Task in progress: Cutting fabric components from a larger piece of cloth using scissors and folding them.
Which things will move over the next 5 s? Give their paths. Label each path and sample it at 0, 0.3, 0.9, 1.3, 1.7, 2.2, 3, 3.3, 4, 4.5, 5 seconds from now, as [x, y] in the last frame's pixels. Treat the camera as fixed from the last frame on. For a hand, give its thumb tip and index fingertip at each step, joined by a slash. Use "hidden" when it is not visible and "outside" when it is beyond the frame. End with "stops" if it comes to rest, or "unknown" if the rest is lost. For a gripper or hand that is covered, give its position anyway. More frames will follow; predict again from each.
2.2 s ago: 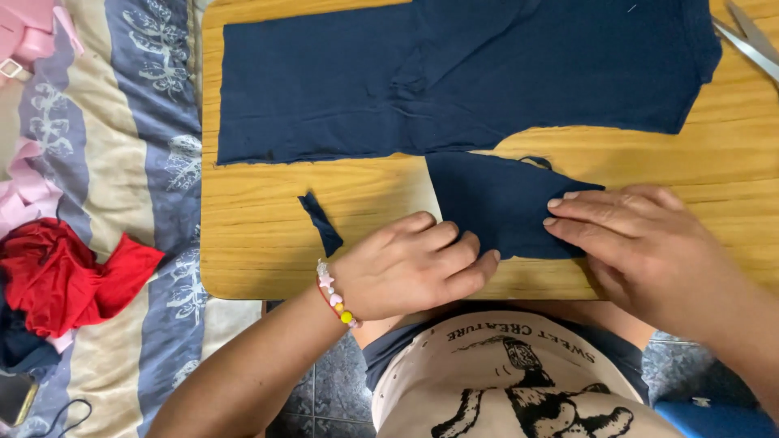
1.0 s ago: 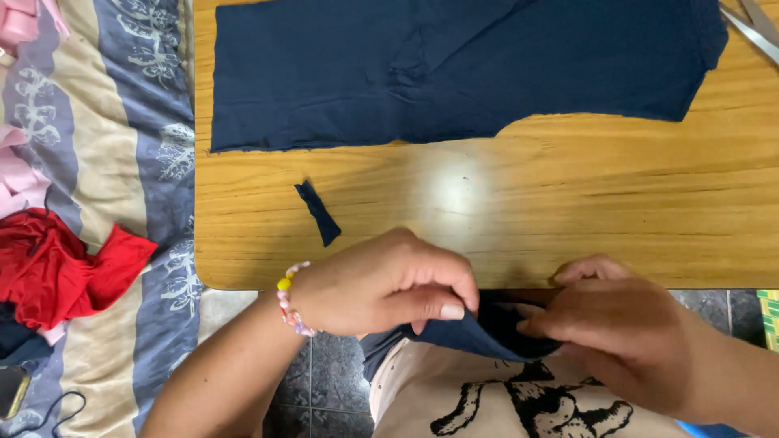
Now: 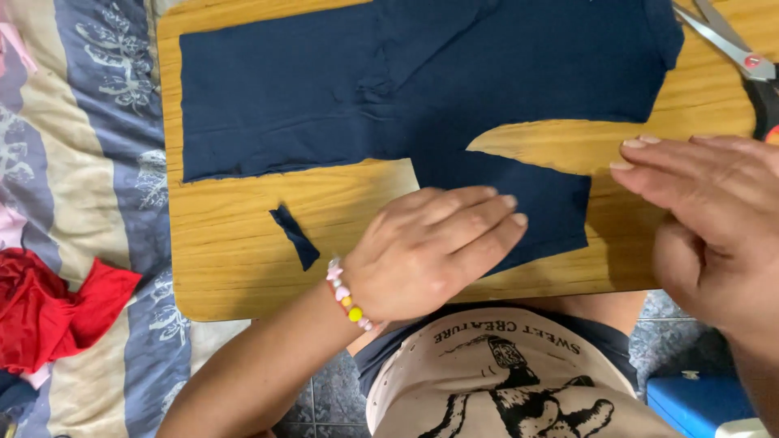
short navy fabric sleeve piece: [523, 213] [494, 211] [490, 217] [500, 218] stops
longer navy fabric sleeve piece: [426, 39] [426, 39] [433, 27] [424, 24] [425, 32] [431, 55] [465, 62] [448, 52] [460, 39] [472, 53] [468, 74]
left hand: [496, 234]/[521, 220] [543, 250]/[597, 203] [542, 285]/[601, 211] [552, 287]/[614, 196] [425, 10]/outside [357, 36]/[347, 27] [337, 65]/[357, 63] [334, 38]/[323, 41] [314, 12]/[326, 43] [330, 15]/[348, 44] [343, 24]/[358, 48]
right hand: [684, 212]/[619, 172] [692, 197]/[647, 175] outside outside outside [483, 31]/outside outside outside outside outside outside

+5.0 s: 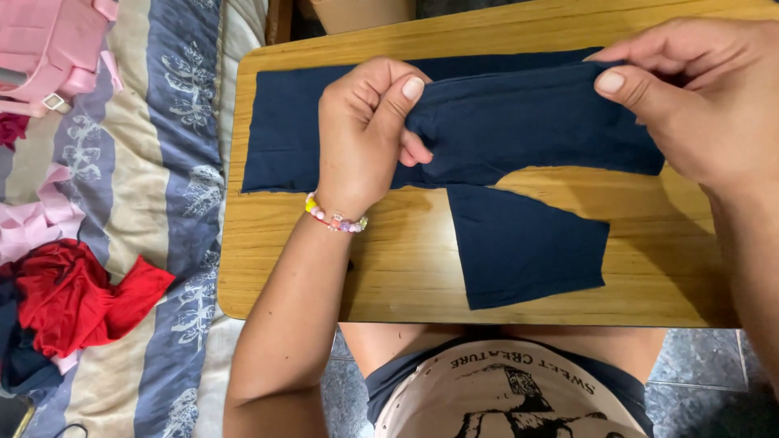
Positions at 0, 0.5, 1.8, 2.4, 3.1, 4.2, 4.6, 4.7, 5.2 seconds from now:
longer navy fabric sleeve piece: [511, 122] [498, 116] [489, 120] [491, 119] [523, 251] [552, 247] [549, 245] [548, 245] [542, 248]
left hand: [418, 77]/[425, 96] [440, 154]/[446, 158] [421, 90]/[403, 99] [432, 126]/[422, 132] [450, 243]/[439, 225] [474, 260]/[472, 241] [467, 258]/[469, 240] [464, 257]/[466, 239] [462, 255]/[462, 223]
right hand: [595, 71]/[600, 51] [553, 137]/[544, 128] [553, 119]/[567, 85] [551, 129]/[561, 122] [584, 253]/[586, 209] [621, 243]/[636, 181] [625, 244]/[636, 179] [625, 249]/[634, 181] [610, 253]/[623, 186]

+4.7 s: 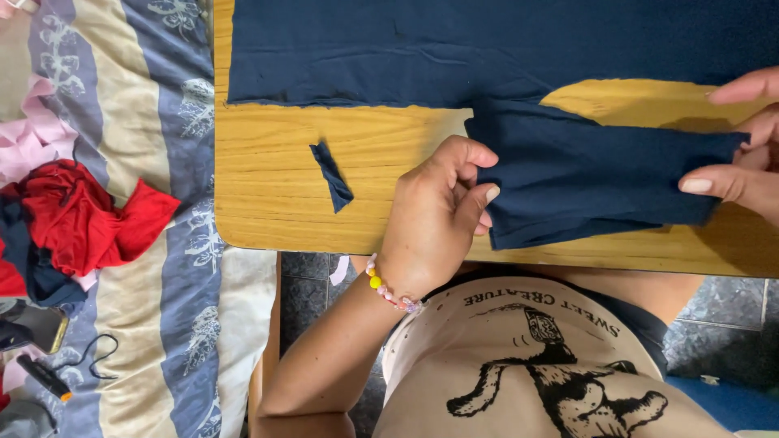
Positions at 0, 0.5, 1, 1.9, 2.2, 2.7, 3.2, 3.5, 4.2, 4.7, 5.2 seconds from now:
longer navy fabric sleeve piece: [590, 174] [584, 177] [579, 177] [594, 174] [587, 176] [581, 173] [592, 170] [599, 166] [617, 168] stops
left hand: [487, 186]/[491, 165] [485, 184]/[489, 144] [505, 242]/[510, 242] [493, 207]/[502, 218] [501, 212]/[506, 225] [500, 226]/[505, 229] [520, 225]/[516, 227] [546, 233]/[545, 225] [565, 222]/[573, 226] [562, 210]/[583, 204] [576, 223]/[569, 219]
right hand: [684, 181]/[716, 93] [665, 185]/[703, 99] [669, 186]/[687, 112] [705, 167]/[739, 72] [690, 182]/[726, 94] [695, 171]/[727, 119] [523, 267]/[546, 245] [548, 243]/[569, 222] [573, 238]/[572, 244] [579, 236]/[574, 246] [580, 240]/[579, 248]

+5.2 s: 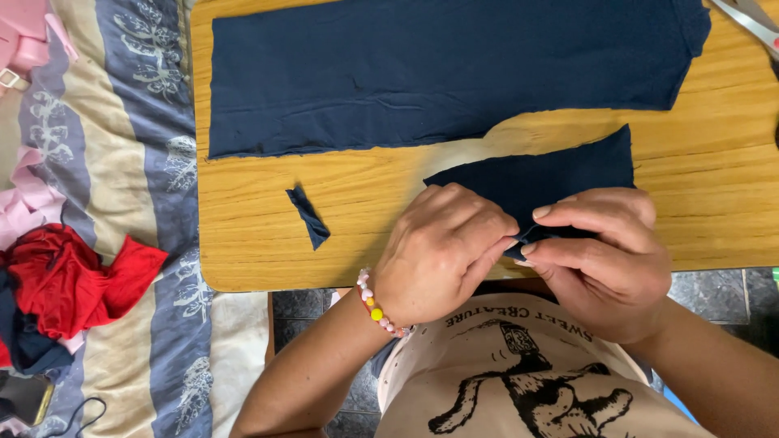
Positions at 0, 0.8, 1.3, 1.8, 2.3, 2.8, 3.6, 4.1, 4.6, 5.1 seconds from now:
longer navy fabric sleeve piece: [542, 185] [538, 184] [546, 201] [534, 210] [512, 215] [502, 221] [508, 226] [535, 167] [548, 184] [521, 206]
left hand: [514, 234]/[511, 232] [506, 240]/[516, 248] [489, 221]/[488, 199] [447, 226]/[507, 211] [430, 260]/[414, 246] [415, 246]/[365, 255] [430, 253]/[388, 256] [461, 159]/[451, 157] [452, 185]/[462, 178] [412, 212]/[464, 185]
right hand: [525, 249]/[526, 257] [529, 248]/[534, 253] [601, 195]/[619, 175] [621, 191]/[643, 165] [628, 175]/[650, 151] [629, 179]/[648, 152] [635, 194]/[650, 173] [630, 131]/[626, 100] [551, 280]/[520, 265] [541, 281]/[540, 263]

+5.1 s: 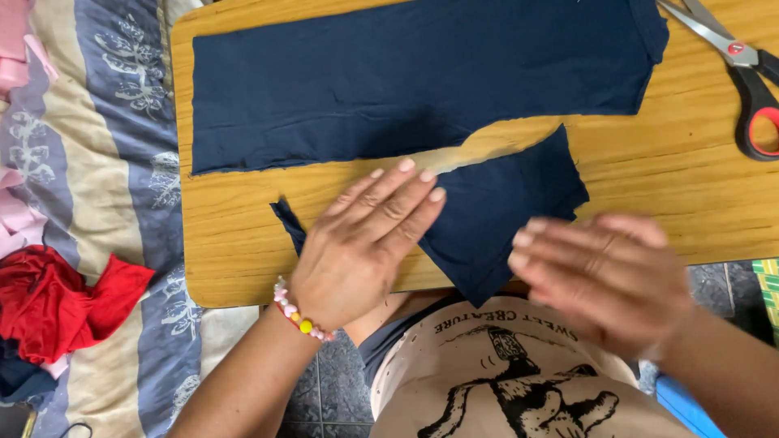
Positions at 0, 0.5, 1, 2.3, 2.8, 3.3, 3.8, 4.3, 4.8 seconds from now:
short navy fabric sleeve piece: hidden hidden hidden hidden hidden [462, 228] [478, 236] [490, 242] [490, 233]
longer navy fabric sleeve piece: [499, 213] [497, 205] [504, 205] [492, 224] [499, 253] [462, 222] [472, 224] [486, 230] [490, 227]
left hand: [395, 223]/[443, 195] [461, 273]/[488, 228] [455, 332]/[503, 246] [465, 278]/[487, 258] [445, 300]/[481, 265] [401, 219]/[380, 217] [483, 252]/[515, 197] [503, 267]/[521, 187] [501, 263]/[489, 166]
right hand: [522, 285]/[519, 268] [537, 267]/[512, 251] [545, 244]/[525, 234] [513, 284]/[500, 243] [558, 262]/[533, 248] [476, 168]/[470, 118] [508, 152]/[473, 100] [563, 136]/[536, 99] [570, 197]/[555, 171]

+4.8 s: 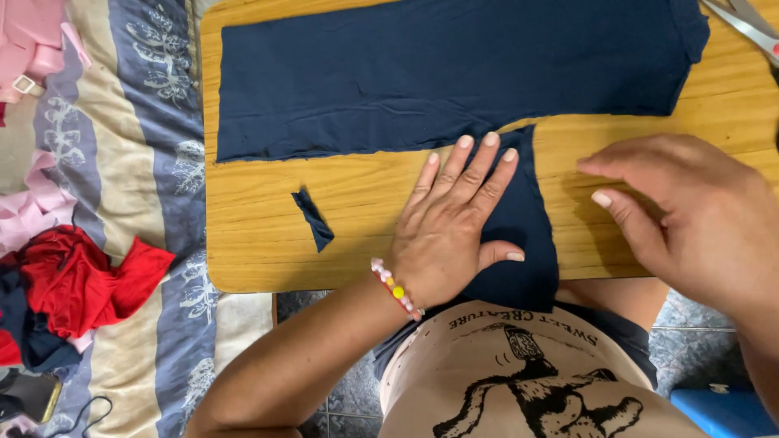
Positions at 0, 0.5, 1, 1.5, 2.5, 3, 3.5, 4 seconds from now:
short navy fabric sleeve piece: [511, 225] [469, 223] [478, 211] [484, 213] [487, 213] [485, 214] [496, 211] [516, 213]
longer navy fabric sleeve piece: [511, 219] [468, 217] [477, 209] [488, 212] [493, 211] [491, 212] [502, 206] [521, 206]
left hand: [521, 256]/[514, 156] [378, 168]/[403, 162] [413, 172]/[461, 183] [414, 214]/[411, 223] [437, 203]/[416, 218] [426, 204]/[410, 214] [433, 259]/[455, 212] [468, 325]/[497, 209]
right hand: [599, 190]/[584, 163] [517, 278]/[482, 246] [477, 278]/[443, 267] [522, 330]/[476, 265] [505, 316]/[476, 271] [507, 315]/[476, 271] [510, 335]/[479, 277] [528, 334]/[498, 256]

